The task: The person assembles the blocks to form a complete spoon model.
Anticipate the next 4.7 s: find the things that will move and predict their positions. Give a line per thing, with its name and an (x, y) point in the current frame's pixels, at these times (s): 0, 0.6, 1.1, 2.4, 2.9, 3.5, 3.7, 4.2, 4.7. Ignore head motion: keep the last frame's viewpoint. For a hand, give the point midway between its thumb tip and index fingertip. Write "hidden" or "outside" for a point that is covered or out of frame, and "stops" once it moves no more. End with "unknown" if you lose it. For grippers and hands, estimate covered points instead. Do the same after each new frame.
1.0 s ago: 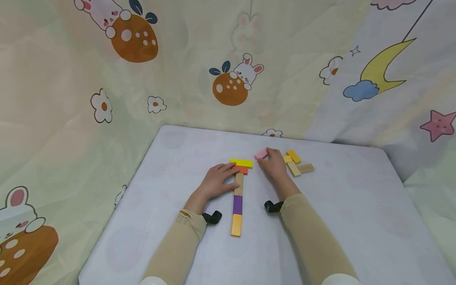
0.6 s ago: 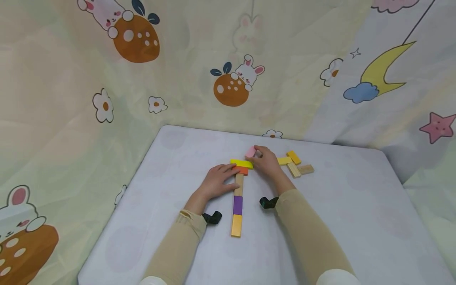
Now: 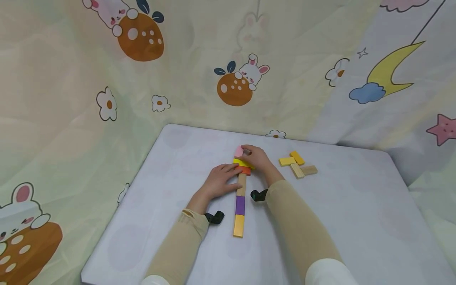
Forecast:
light wooden block: (297, 170) (297, 170) (297, 170) (296, 169) (295, 172) (293, 175) (293, 175) (292, 174) (287, 172)
right hand: (241, 151) (240, 152) (242, 152) (306, 177) (300, 182) (298, 180) (297, 177) (296, 176) (292, 172)

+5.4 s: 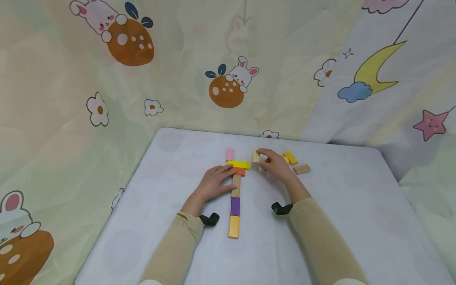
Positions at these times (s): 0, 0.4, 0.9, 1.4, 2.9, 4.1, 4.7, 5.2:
pale yellow block: (286, 159) (286, 159) (286, 159) (286, 159) (286, 159) (280, 160) (277, 162) (277, 162)
right hand: (258, 157) (253, 156) (252, 156) (251, 156) (253, 154) (286, 165) (283, 170) (284, 165)

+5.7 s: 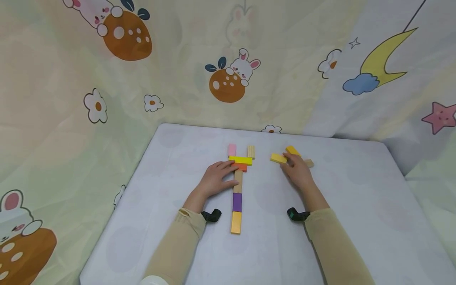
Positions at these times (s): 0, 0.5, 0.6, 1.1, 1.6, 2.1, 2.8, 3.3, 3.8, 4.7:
pale yellow block: (279, 158) (278, 159) (279, 158) (275, 157) (257, 150) (245, 152) (242, 153) stops
right hand: (285, 159) (284, 159) (284, 159) (280, 157) (261, 150) (248, 152) (245, 152) (243, 152) (248, 150) (252, 156)

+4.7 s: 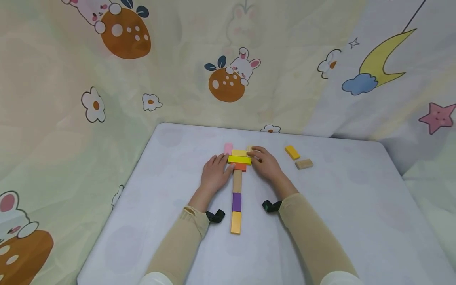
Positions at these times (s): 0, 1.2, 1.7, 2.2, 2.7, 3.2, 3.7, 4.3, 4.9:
brown wooden block: (304, 164) (303, 164) (303, 164) (303, 165) (302, 166) (301, 166) (299, 167) (296, 168) (282, 156)
right hand: (251, 155) (305, 160) (311, 165) (311, 167) (309, 167) (309, 167) (307, 169) (306, 169) (290, 157)

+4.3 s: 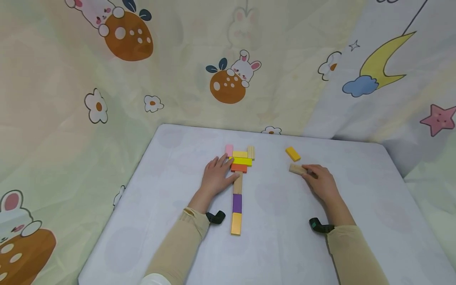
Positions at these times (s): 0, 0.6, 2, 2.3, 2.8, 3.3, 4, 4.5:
brown wooden block: (297, 169) (283, 158) (241, 147) stops
right hand: (306, 170) (291, 158) (247, 146) (247, 147) (247, 148) (247, 148) (256, 147) (294, 147)

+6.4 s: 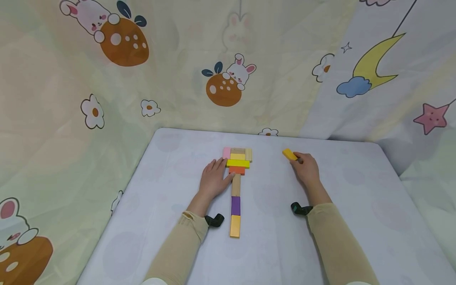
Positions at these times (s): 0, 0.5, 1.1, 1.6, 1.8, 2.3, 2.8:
golden yellow block: (290, 154) (285, 152) (263, 143) (245, 144) (242, 144) (238, 145) (238, 146)
right hand: (296, 157) (292, 153) (269, 143) (251, 143) (248, 143) (244, 143) (248, 145)

